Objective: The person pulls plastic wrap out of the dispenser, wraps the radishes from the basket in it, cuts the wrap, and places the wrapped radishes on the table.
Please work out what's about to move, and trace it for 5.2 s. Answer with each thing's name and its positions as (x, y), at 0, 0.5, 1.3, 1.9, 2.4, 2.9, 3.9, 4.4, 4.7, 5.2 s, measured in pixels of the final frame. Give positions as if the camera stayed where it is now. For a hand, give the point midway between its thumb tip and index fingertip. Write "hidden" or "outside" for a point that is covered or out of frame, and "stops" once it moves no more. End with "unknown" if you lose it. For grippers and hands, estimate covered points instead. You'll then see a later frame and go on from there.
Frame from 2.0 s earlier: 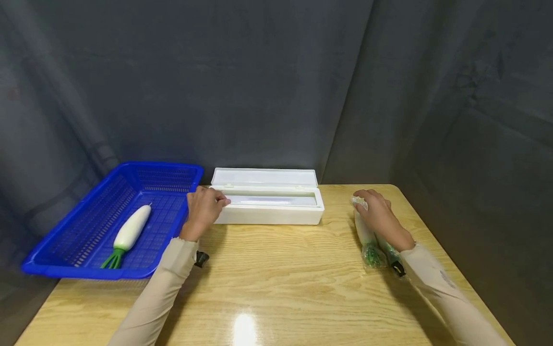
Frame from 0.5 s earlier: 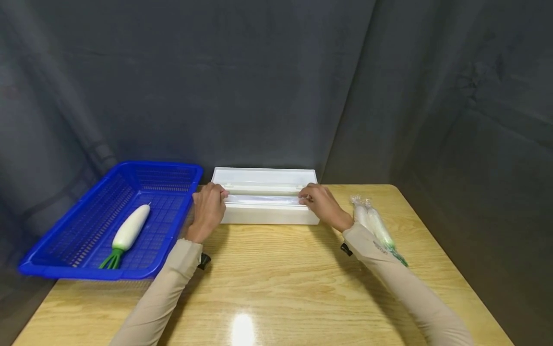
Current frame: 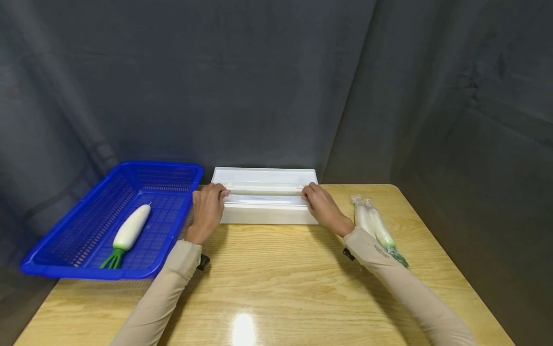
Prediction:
left hand: (228, 194) (229, 192) (227, 192) (224, 188) (222, 187) (220, 184) (216, 183) (212, 185) (212, 183) (207, 179)
right hand: (307, 198) (308, 199) (310, 196) (313, 193) (314, 190) (317, 189) (322, 188) (325, 188) (327, 188) (330, 185)

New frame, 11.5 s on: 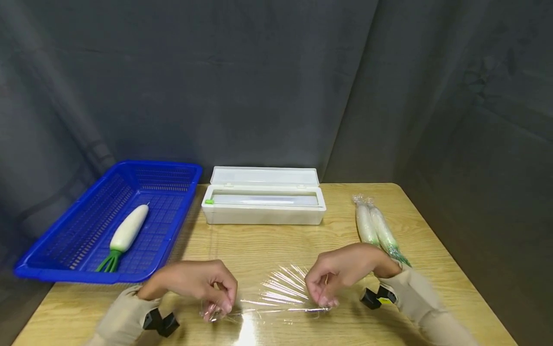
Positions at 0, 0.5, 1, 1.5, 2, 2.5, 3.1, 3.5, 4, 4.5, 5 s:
left hand: (228, 317) (229, 325) (228, 329) (224, 334) (222, 343) (230, 336) (235, 323) (248, 296) (244, 267) (234, 247) (216, 232)
right hand: (327, 310) (323, 320) (320, 322) (318, 327) (313, 321) (312, 320) (302, 309) (291, 291) (290, 261) (295, 242) (299, 235)

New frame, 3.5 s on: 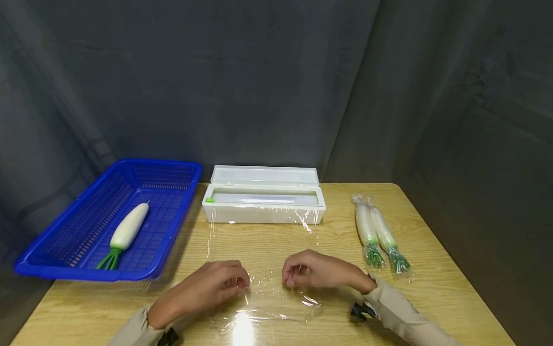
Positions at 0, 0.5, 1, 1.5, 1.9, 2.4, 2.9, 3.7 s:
left hand: (248, 294) (244, 265) (234, 245) (217, 231) (207, 225) (197, 221) (176, 213) (153, 207)
right hand: (291, 289) (290, 260) (295, 241) (299, 234) (307, 223) (317, 211) (322, 204) (321, 205)

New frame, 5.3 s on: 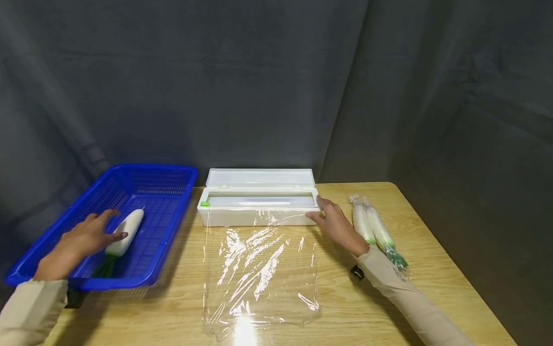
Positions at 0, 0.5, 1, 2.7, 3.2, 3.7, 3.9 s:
white radish with green stem: (122, 238) (122, 238) (122, 238) (122, 238) (125, 230) (129, 221) (130, 217)

